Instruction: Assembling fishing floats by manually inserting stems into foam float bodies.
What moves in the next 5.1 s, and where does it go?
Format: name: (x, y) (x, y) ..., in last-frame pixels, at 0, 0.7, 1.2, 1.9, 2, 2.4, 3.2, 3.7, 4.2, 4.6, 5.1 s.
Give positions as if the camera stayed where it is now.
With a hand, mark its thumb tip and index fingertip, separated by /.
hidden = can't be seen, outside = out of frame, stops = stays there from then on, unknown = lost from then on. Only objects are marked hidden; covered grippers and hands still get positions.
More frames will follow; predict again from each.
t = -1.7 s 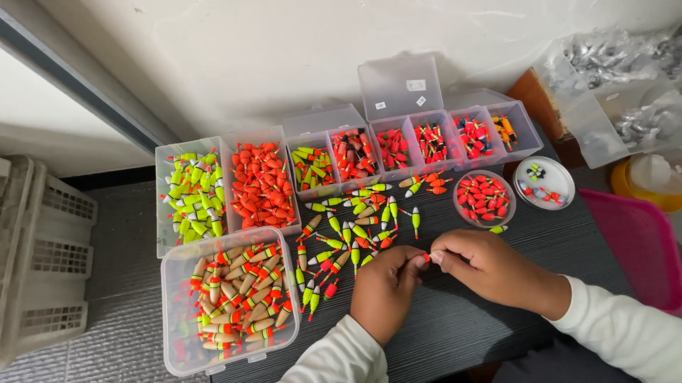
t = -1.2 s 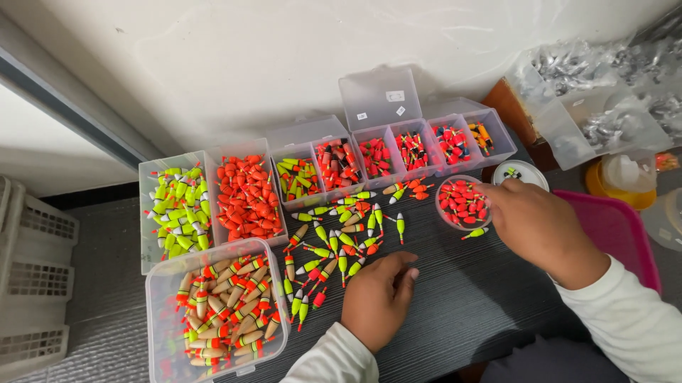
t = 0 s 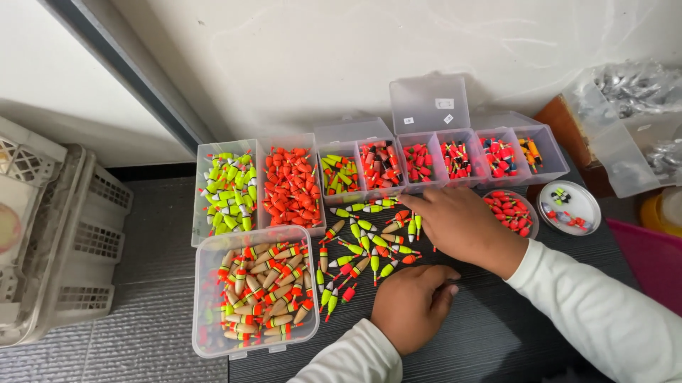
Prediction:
yellow-green float with white end: hidden (454, 254) (476, 289) (469, 280) (467, 282) (468, 280) (445, 251) (249, 178) hidden hidden hidden
tan float with orange tip: (335, 229) (335, 229) (335, 229) (335, 229) (335, 229) (335, 229) (335, 229) (335, 229) (338, 228) (436, 247) (448, 260)
left hand: (453, 287)/(456, 275) (445, 274)/(439, 270) (459, 302)/(460, 297) (452, 291)/(457, 296) (450, 291)/(456, 297) (453, 287)/(456, 298) (431, 262)/(438, 273) (431, 273)/(436, 259) (437, 282)/(432, 282) (423, 262)/(423, 255) (428, 258)/(430, 272)
right hand: (426, 217)/(401, 197) (466, 265)/(461, 256) (486, 296)/(478, 290) (479, 290)/(474, 278) (477, 287)/(476, 284) (478, 285)/(479, 285) (458, 249)/(475, 256) (270, 179)/(271, 169) (339, 236)/(338, 229) (440, 258)/(438, 244) (446, 272)/(440, 253)

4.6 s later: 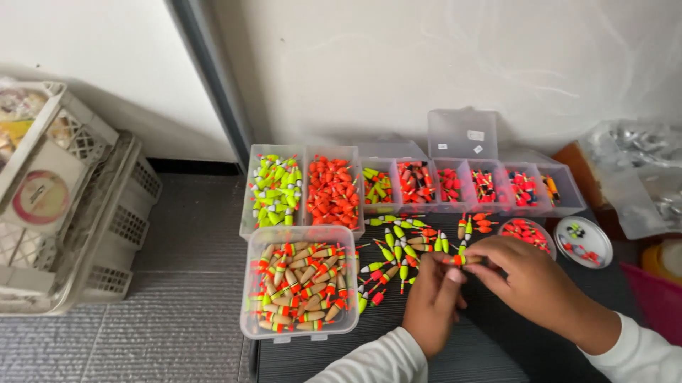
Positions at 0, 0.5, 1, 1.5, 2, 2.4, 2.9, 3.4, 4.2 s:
tan float with orange tip: (466, 260) (473, 274) (470, 272) (465, 278) (464, 278) (458, 277) hidden hidden hidden
left hand: (456, 271)/(452, 266) (456, 270)/(457, 283) (451, 266)/(453, 283) (450, 268)/(450, 289) (449, 266)/(449, 288) (449, 268)/(446, 288) (339, 290)/(312, 299) (445, 303)/(440, 301) (455, 317)/(455, 313)
right hand: (470, 270)/(468, 257) (472, 285)/(466, 267) (471, 282)/(465, 270) (469, 283)/(476, 289) (471, 279)/(492, 293) (469, 281)/(473, 292) (453, 290)/(448, 271) (453, 303)/(446, 296) (455, 301)/(446, 297)

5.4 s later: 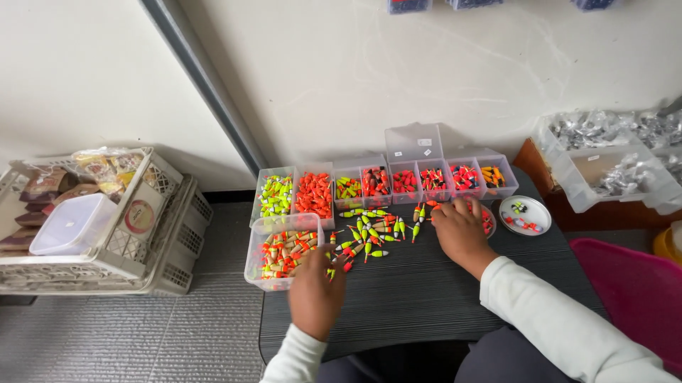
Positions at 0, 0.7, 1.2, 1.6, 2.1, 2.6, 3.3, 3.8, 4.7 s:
orange float: (436, 207) (399, 264) (334, 223) (284, 191) (378, 261) (383, 266) (375, 267) (368, 268) hidden
left hand: (341, 259)/(334, 250) (391, 272)/(395, 272) (390, 280)/(391, 269) (391, 284)/(391, 277) (370, 267)/(375, 276) (379, 271)/(389, 277) (382, 274)/(391, 280) (363, 277)/(365, 283) (401, 248)/(408, 259)
right hand: (438, 220)/(442, 225) (400, 270)/(396, 266) (292, 262)/(297, 258) (283, 194)/(284, 197) (386, 265)/(380, 260) (384, 261)/(382, 261) (389, 262)/(396, 273) (407, 220)/(417, 230) (408, 253)/(403, 242)

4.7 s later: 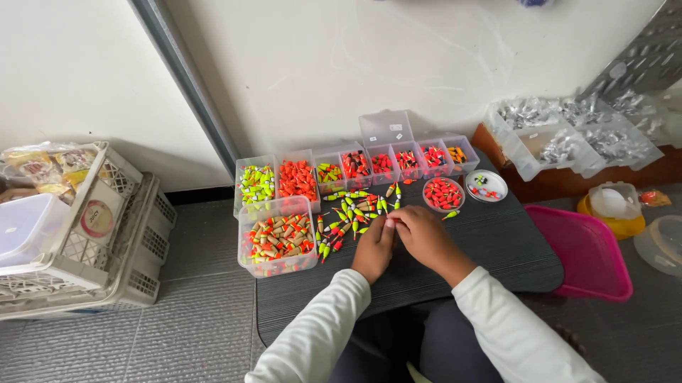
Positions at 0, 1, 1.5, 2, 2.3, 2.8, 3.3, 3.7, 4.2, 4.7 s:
orange float: (395, 220) (387, 218) (393, 222) (351, 219) hidden hidden hidden hidden hidden hidden
left hand: (389, 221)/(395, 232) (382, 216)/(389, 220) (390, 224)/(391, 222) (353, 224)/(349, 216) (297, 187)/(287, 180) (350, 250)/(346, 231) (382, 221)/(391, 212) (377, 218)/(384, 212) (384, 226)/(388, 218) (384, 227)/(390, 220)
right hand: (395, 226)/(390, 216) (393, 216)/(386, 209) (398, 214)/(388, 209) (400, 214)/(392, 206) (396, 215)/(393, 205) (390, 222)/(385, 214) (392, 219)/(389, 203) (393, 219)/(393, 213) (401, 218)/(402, 216) (407, 218)/(407, 225)

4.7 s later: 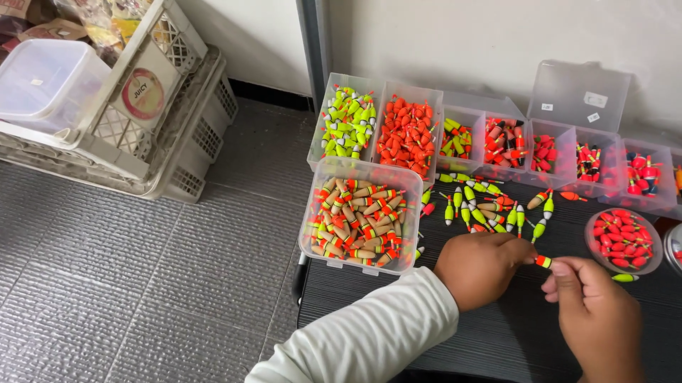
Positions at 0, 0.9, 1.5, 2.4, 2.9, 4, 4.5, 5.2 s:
red float with dark tip: (428, 209) (428, 209) (428, 209) (540, 245) (542, 259) hidden hidden (539, 255)
left hand: (517, 261)/(530, 254) (526, 255)/(534, 238) (534, 291)/(538, 282) (545, 249)/(545, 232) (537, 250)/(532, 255) unknown
right hand: (562, 266)/(552, 270) (335, 228)/(345, 222) (406, 144)/(405, 116) (547, 254)/(550, 246) (550, 263)/(539, 261) unknown

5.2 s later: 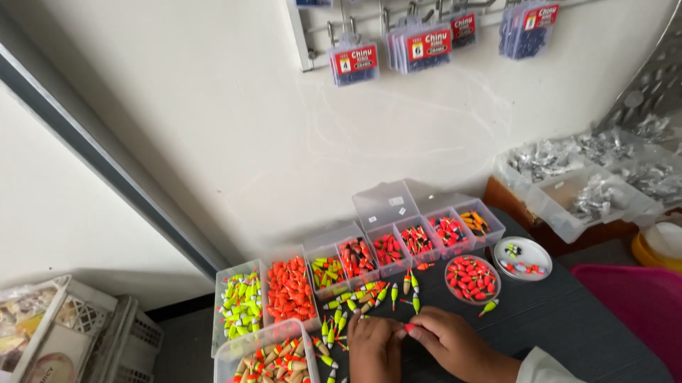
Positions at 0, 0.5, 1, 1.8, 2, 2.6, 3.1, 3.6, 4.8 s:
tan float with orange tip: (407, 283) (407, 283) (411, 300) (418, 332) (421, 331) (410, 333) (400, 334) (421, 331) hidden
left hand: (402, 328)/(400, 333) (383, 323)/(381, 306) (394, 325)/(394, 323) (407, 332)/(404, 334) (408, 334)/(405, 334) (400, 333)/(397, 326) (391, 334)/(382, 327) (404, 337)/(399, 326) (427, 356)/(415, 335)
right hand: (411, 328)/(408, 331) (410, 271)/(401, 268) (403, 334)/(402, 331) (418, 327)/(408, 315) (420, 325)/(411, 311) (411, 335)/(404, 320) (401, 335)/(400, 330) (417, 326)/(429, 343) (331, 368)/(339, 360)

